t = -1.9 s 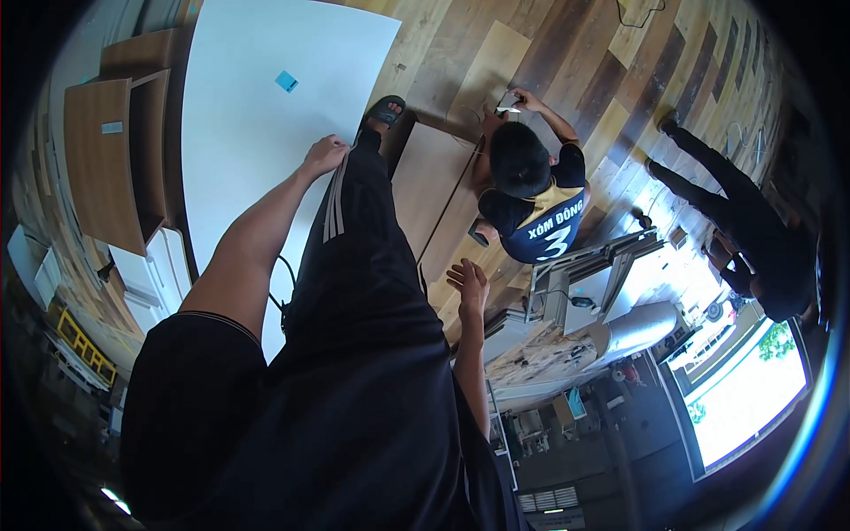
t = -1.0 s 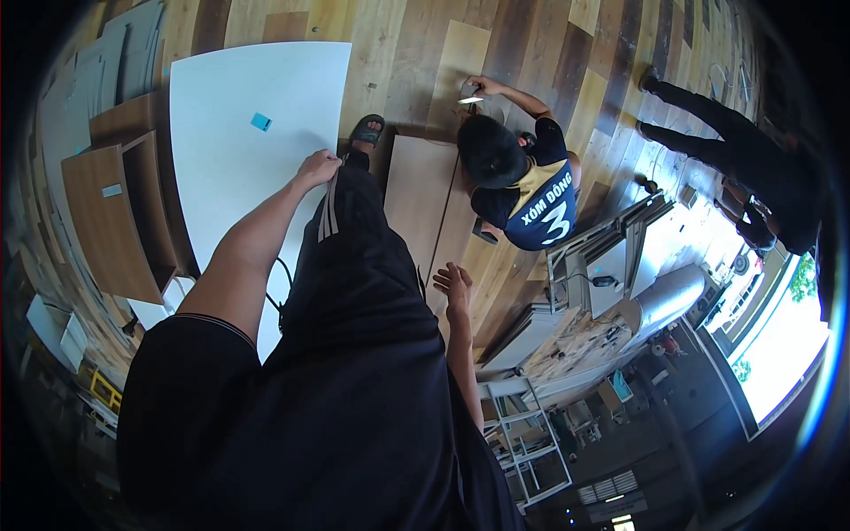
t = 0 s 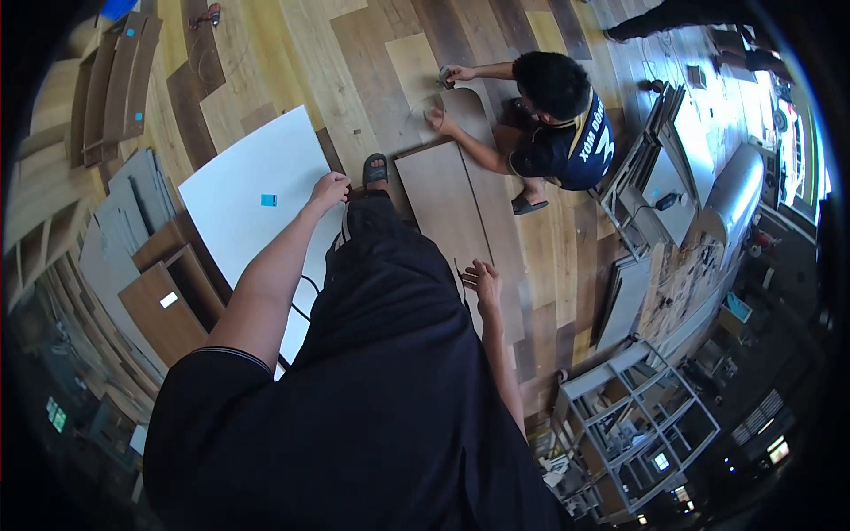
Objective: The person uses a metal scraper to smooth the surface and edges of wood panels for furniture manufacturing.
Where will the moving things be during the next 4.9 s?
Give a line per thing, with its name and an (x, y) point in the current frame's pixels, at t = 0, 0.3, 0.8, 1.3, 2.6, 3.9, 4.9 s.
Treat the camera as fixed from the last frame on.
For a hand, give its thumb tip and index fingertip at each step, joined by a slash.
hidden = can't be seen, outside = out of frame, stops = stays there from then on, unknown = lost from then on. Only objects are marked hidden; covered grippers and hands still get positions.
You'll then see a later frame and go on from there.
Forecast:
left hand: (348, 180)/(347, 183) (345, 189)/(343, 192) (369, 109)/(363, 112) (392, 65)/(394, 63) (493, 71)/(495, 88) (341, 26)/(367, 17) (342, 23)/(366, 15)
right hand: (476, 259)/(471, 260) (466, 290)/(458, 290) (444, 295)/(435, 293) (414, 165)/(404, 172) (397, 117)/(394, 111) (395, 95)/(387, 94) (400, 76)/(393, 75)

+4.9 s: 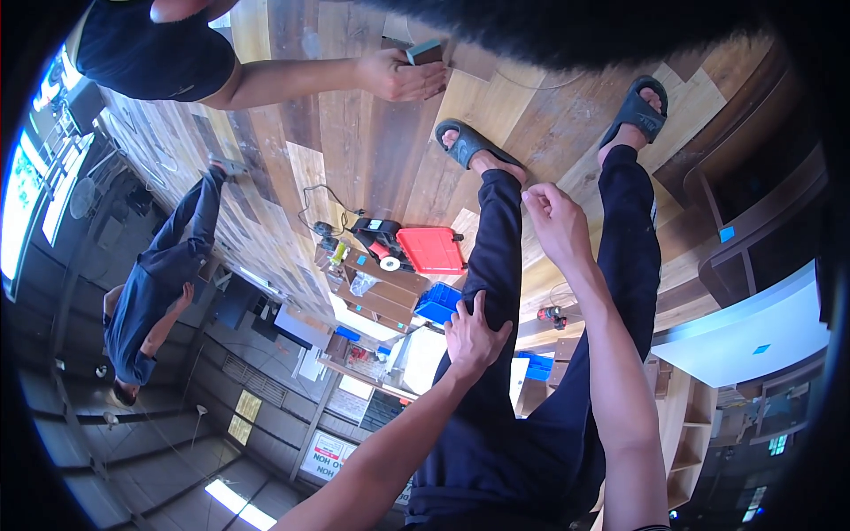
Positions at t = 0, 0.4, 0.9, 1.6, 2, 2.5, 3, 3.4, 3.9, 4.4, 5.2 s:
left hand: (507, 324)/(478, 292) (508, 325)/(481, 293) (453, 305)/(434, 283) (433, 283)/(427, 258) (424, 261)/(416, 227) (470, 291)/(470, 281) (416, 212)/(426, 199) (368, 103)/(355, 99) (373, 102)/(353, 107) unknown
right hand: (528, 194)/(534, 195) (526, 196)/(532, 198) (514, 194)/(520, 190) (582, 185)/(588, 214) (580, 185)/(585, 200) (570, 165)/(574, 178) (579, 151)/(591, 162) (589, 171)/(602, 181) (590, 150)/(602, 165) outside (576, 171)/(580, 177)

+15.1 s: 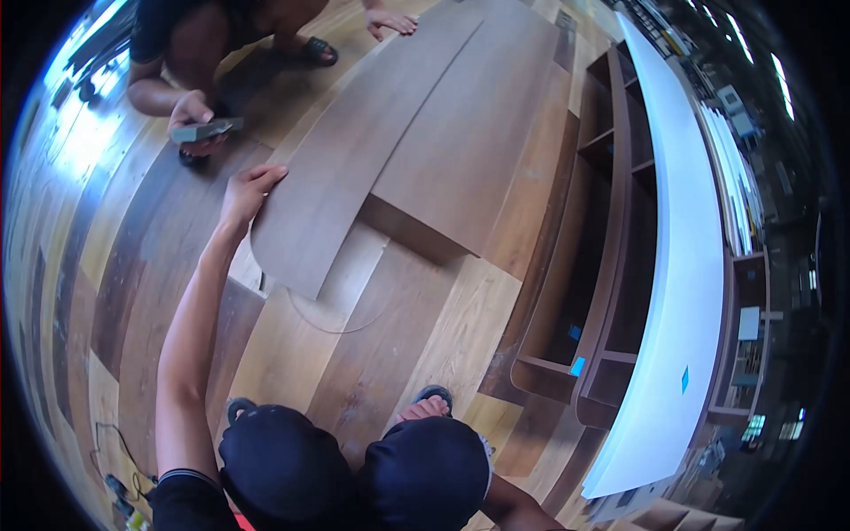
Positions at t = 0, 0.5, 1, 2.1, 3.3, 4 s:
left hand: (285, 169)/(286, 170) (309, 137)/(301, 138) (473, 236)/(469, 201) (169, 402)/(184, 396) (242, 338)/(256, 334) (190, 271)/(205, 272)
right hand: (403, 428)/(406, 423) (397, 420)/(400, 416) (400, 418)/(406, 420) (407, 327)/(387, 342) (664, 309)/(636, 349) (518, 320)/(500, 336)

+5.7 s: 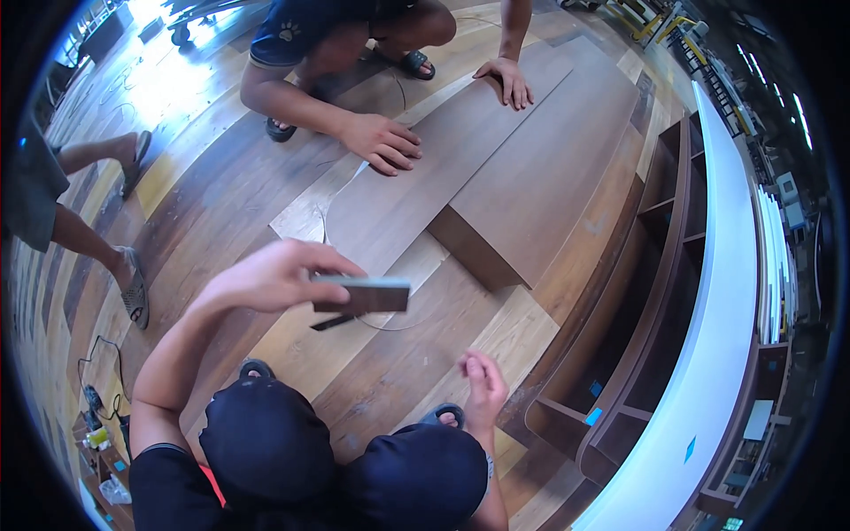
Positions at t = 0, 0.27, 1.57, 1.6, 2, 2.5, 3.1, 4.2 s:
sanding block with metal scraper blade: (361, 296) (397, 362) (414, 405) (414, 406) (420, 409) (471, 353) (395, 230) (334, 190)
brown wood panel with rounded corner: (438, 166) (438, 166) (420, 174) (419, 177) (398, 185) (374, 185) (362, 165) (362, 165)
left hand: (344, 297)/(358, 274) (386, 362)/(401, 343) (338, 177)/(348, 200) (336, 178)/(347, 202) (323, 216)/(340, 243) (333, 216)/(346, 241) (298, 403)/(292, 396) (296, 394)/(293, 391)
right hand: (472, 360)/(468, 353) (417, 361)/(429, 329) (419, 413)/(428, 416) (419, 413)/(428, 416) (427, 412)/(435, 413) (494, 349)/(485, 344) (414, 213)/(410, 217) (350, 196)/(338, 179)

